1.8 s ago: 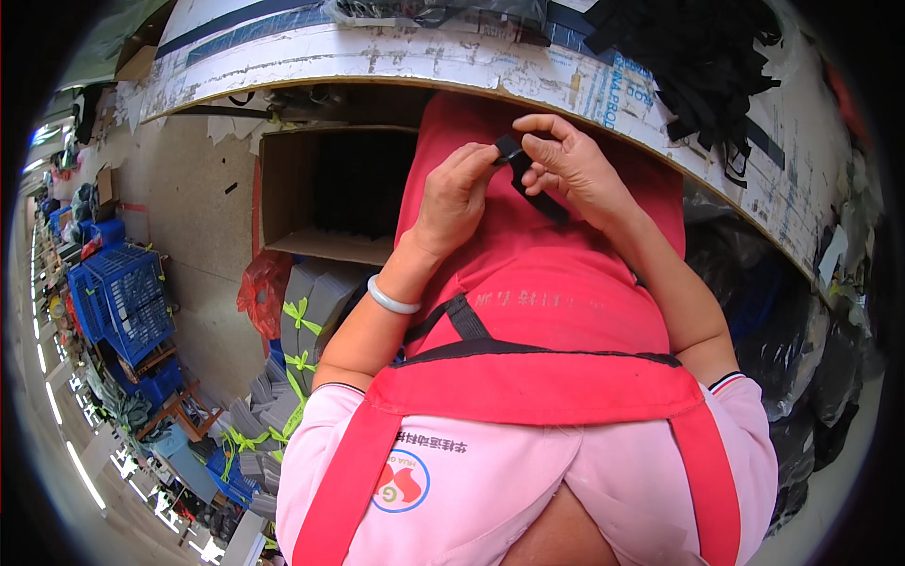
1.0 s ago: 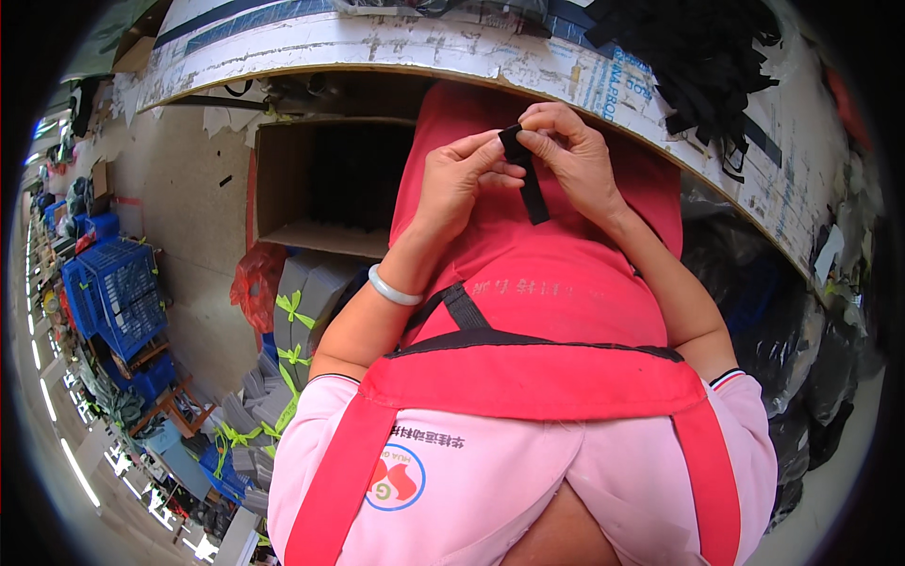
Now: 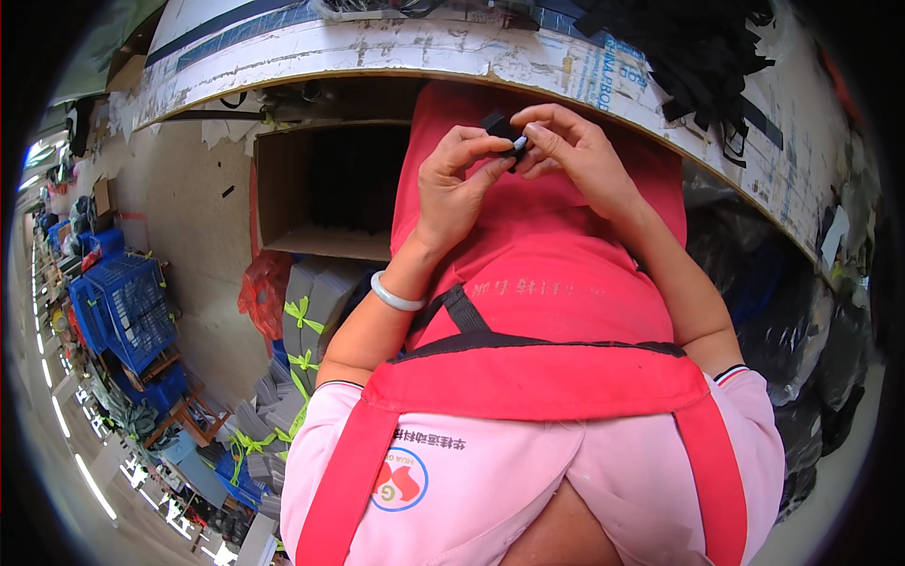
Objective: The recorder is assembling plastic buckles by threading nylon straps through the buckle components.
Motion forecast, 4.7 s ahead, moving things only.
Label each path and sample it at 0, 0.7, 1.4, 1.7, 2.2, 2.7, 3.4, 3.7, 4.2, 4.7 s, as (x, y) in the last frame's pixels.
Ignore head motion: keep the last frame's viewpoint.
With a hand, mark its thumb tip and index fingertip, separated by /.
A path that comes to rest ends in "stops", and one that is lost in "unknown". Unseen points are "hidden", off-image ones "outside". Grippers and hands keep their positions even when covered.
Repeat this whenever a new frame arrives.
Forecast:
black nylon strap with buckle: (508, 139) (510, 167) (374, 207) hidden hidden hidden hidden hidden hidden hidden
clear plastic bag of black buckles: (420, 7) (420, 7) (420, 7) (420, 7) outside outside outside stops
handful of black plastic buckles: hidden hidden hidden hidden hidden hidden outside (436, 12) (508, 166) (518, 178)
left hand: (504, 161)/(506, 144) (501, 170)/(504, 155) (353, 227)/(349, 204) (416, 50)/(407, 24) outside outside outside outside (521, 128)/(536, 136) (530, 151)/(541, 159)
right hand: (532, 130)/(517, 121) (522, 149)/(515, 128) (500, 166)/(491, 156) (500, 176)/(494, 174) (519, 165)/(510, 161) (515, 166)/(507, 164) (516, 163)/(510, 162) (528, 122)/(516, 120) (539, 155)/(539, 160) (544, 169)/(545, 172)

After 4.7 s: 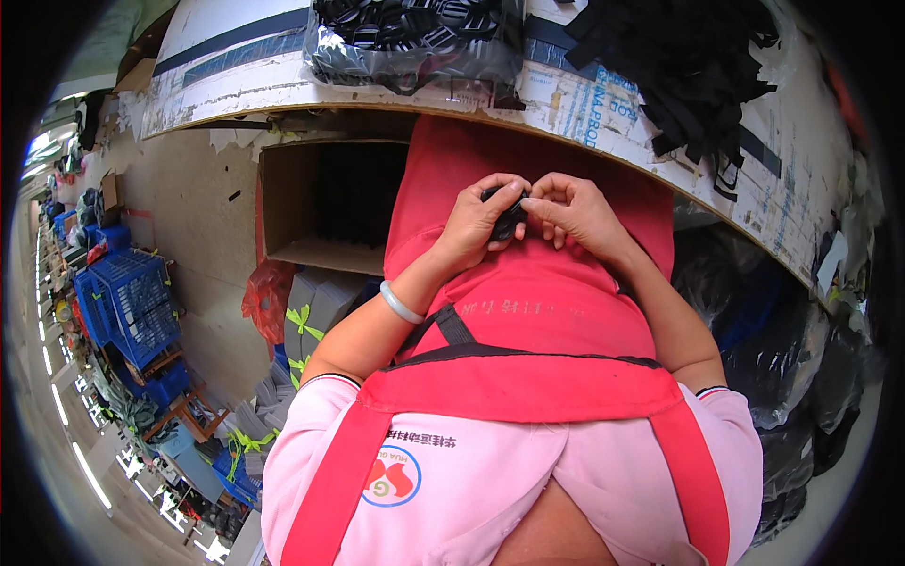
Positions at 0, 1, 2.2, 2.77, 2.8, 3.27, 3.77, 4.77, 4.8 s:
handful of black plastic buckles: (505, 212) (493, 189) (482, 172) (488, 176) stops
black nylon strap: hidden hidden (571, 209) (553, 193) (553, 194) (547, 173) (540, 166) (544, 199) (545, 201)
left hand: (517, 186)/(528, 192) (514, 161)/(521, 156) (514, 159)/(516, 157) (518, 168)/(518, 161) (519, 169)/(519, 161) (519, 167)/(516, 157) (519, 166)/(512, 160) (513, 170)/(511, 159) (513, 171)/(512, 160)
right hand: (529, 205)/(532, 206) (539, 180)/(538, 169) (552, 167)/(550, 161) (551, 163)/(551, 159) (552, 163)/(553, 159) (553, 151)/(553, 144) (542, 143)/(543, 134) (534, 158)/(523, 145) (535, 162)/(525, 147)

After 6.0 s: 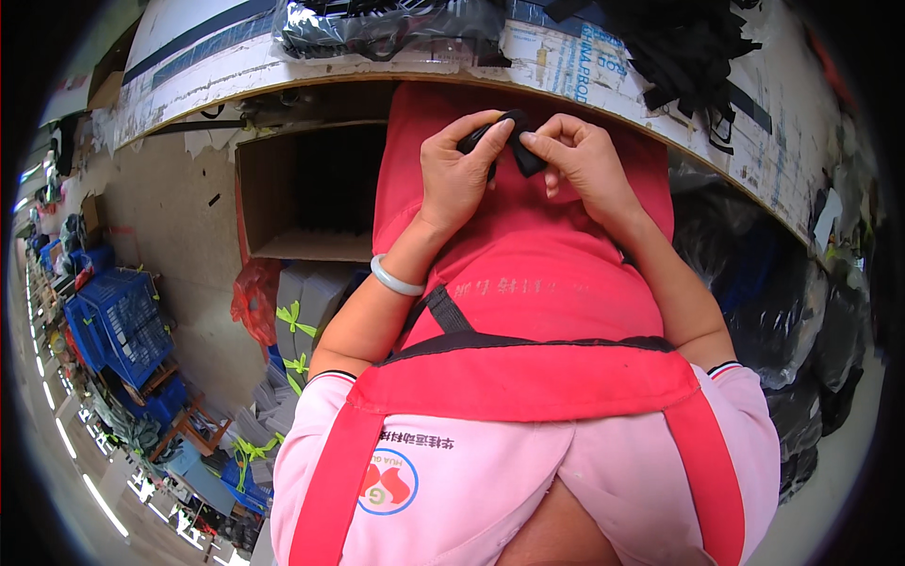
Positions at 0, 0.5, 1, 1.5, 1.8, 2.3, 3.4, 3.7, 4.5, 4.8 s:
handful of black plastic buckles: (477, 146) (471, 175) (474, 181) (481, 182) (488, 175) (474, 181) (474, 175) (476, 178) (467, 148) (473, 151)
black plastic buckle: (512, 122) (518, 158) (527, 170) hidden hidden hidden hidden hidden hidden hidden
black plastic buckle: hidden hidden hidden hidden (520, 161) (501, 150) (501, 144) (509, 141) (508, 117) (516, 120)
left hand: (506, 129)/(507, 119) (513, 171)/(517, 156) (515, 176)/(518, 162) (514, 179)/(505, 138) (515, 166)/(521, 144) (489, 150)/(496, 159) (485, 142)/(492, 149) (492, 138)/(496, 149) (500, 136)/(502, 129) (505, 141)/(501, 131)
right hand: (529, 138)/(535, 150) (530, 144)/(520, 150) (537, 120)/(538, 117) (495, 151)/(490, 139) (533, 165)/(535, 162) (692, 84)/(703, 70) (649, 48)/(649, 26) (674, 17)/(673, 2) (538, 131)/(534, 155) (545, 123)/(540, 145)

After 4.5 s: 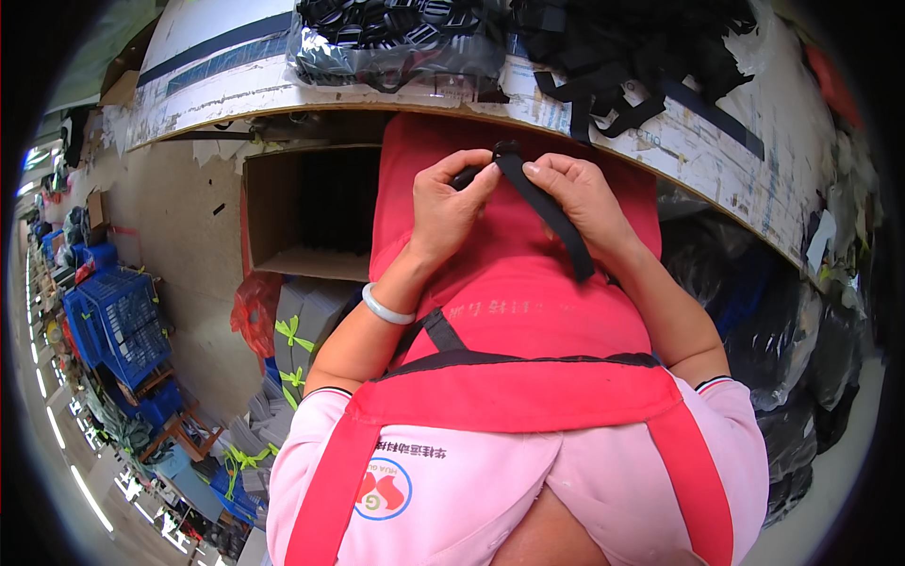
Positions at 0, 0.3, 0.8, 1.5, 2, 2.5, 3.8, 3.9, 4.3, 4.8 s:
handful of black plastic buckles: (465, 178) (471, 181) (473, 200) (471, 176) (465, 200) (471, 207) (475, 229) (474, 229) (482, 215) (469, 203)
black plastic buckle: (505, 150) (512, 153) (512, 150) (512, 154) (512, 183) (522, 192) hidden hidden hidden hidden
black nylon strap: (552, 212) (556, 204) (544, 197) (522, 179) (505, 195) (514, 194) hidden hidden hidden hidden
black plastic buckle: hidden hidden hidden hidden hidden hidden (515, 202) (510, 203) (505, 186) (485, 160)
left hand: (497, 168)/(499, 161) (501, 173)/(498, 162) (484, 151)/(501, 151) (503, 165)/(502, 155) (505, 195)/(507, 180) (514, 204)/(515, 189) (512, 204)/(527, 192) (513, 210)/(522, 201) (509, 187)/(510, 202) (478, 158)/(493, 161)
right hand: (531, 165)/(528, 188) (539, 157)/(534, 178) (529, 146)/(512, 146) (528, 172)/(535, 181) (529, 172)/(521, 179) (526, 166)/(520, 153) (522, 203)/(507, 204) (524, 206)/(513, 203) (566, 84)/(564, 73) (504, 184)/(500, 183)

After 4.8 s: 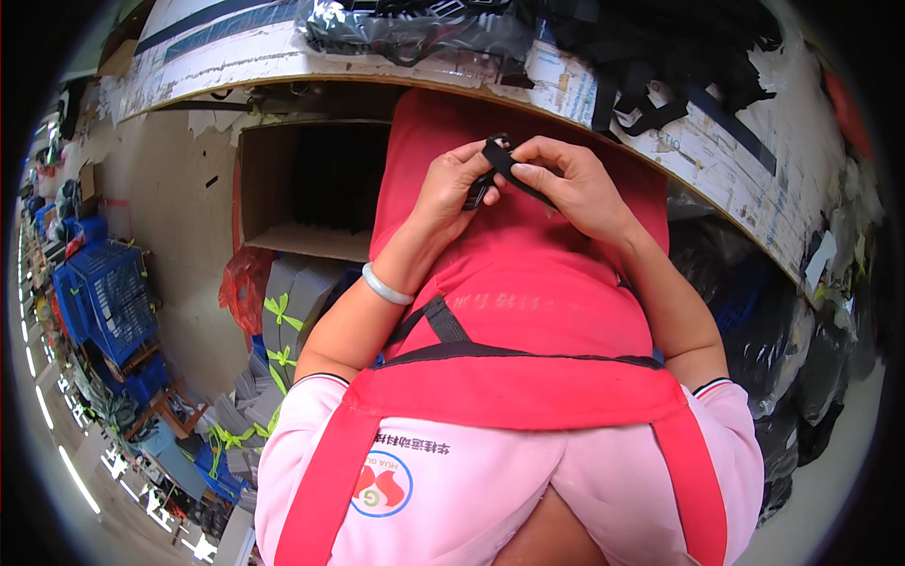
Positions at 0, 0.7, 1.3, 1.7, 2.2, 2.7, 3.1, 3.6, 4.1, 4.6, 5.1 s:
handful of black plastic buckles: (478, 190) (482, 194) (490, 202) (470, 166) (476, 201) (485, 202) (484, 198) (478, 178) (471, 192) stops
black plastic buckle: (498, 146) (513, 146) (514, 147) (513, 138) (517, 147) (520, 162) (515, 151) (517, 153) (518, 179) (527, 189) (525, 190)
black nylon strap: (523, 178) (548, 198) (560, 202) (564, 191) (558, 195) (531, 168) (535, 159) (527, 177) (515, 187) (523, 188) (516, 190)
left hand: (491, 143)/(506, 147) (500, 153)/(514, 150) (513, 168)/(517, 161) (505, 158)/(503, 144) (498, 155)/(511, 146) (504, 158)/(520, 155) (505, 152)/(513, 151) (515, 166)/(517, 149) (512, 192)/(518, 183) stops
right hand: (519, 172)/(514, 171) (534, 162)/(526, 170) (543, 166)/(541, 181) (553, 149)/(543, 161) (542, 147)/(525, 147) (526, 164)/(521, 154) (552, 153)/(548, 141) (528, 156)/(533, 162) (526, 165)/(519, 168) (531, 156)/(528, 156) (531, 158)/(527, 155)

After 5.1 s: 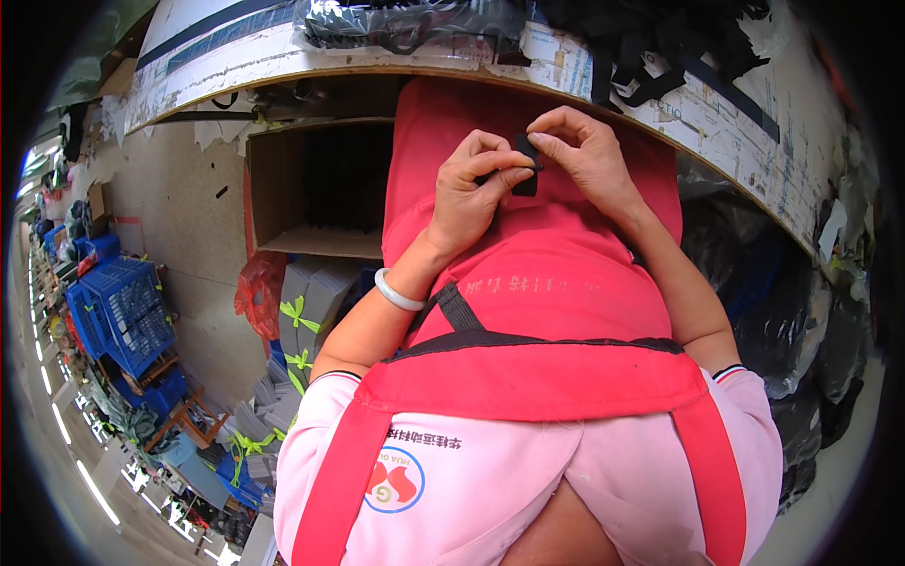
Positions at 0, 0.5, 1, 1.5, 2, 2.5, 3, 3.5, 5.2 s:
handful of black plastic buckles: (484, 178) (478, 195) (497, 223) (493, 230) (511, 203) (526, 209) (498, 172) (505, 176) (509, 159)
black nylon strap: (525, 164) (333, 149) hidden hidden hidden hidden hidden hidden hidden
black plastic buckle: hidden hidden hidden hidden (527, 194) (545, 203) (511, 145) (525, 147) (547, 147)
left hand: (524, 174)/(530, 165) (456, 135)/(502, 158) (499, 138)/(536, 163) (516, 151)/(538, 186) (517, 150)/(538, 187) (539, 189)/(548, 191) (494, 141)/(511, 129) (512, 140)/(523, 131) (539, 155)/(540, 153)
right hand: (537, 137)/(533, 134) (441, 120)/(431, 95) (503, 196)/(501, 183) (521, 232)/(524, 219) (538, 177)/(539, 173) (555, 153)/(544, 160) (529, 173)/(512, 179) (539, 166)/(531, 146) (556, 151)/(552, 148)

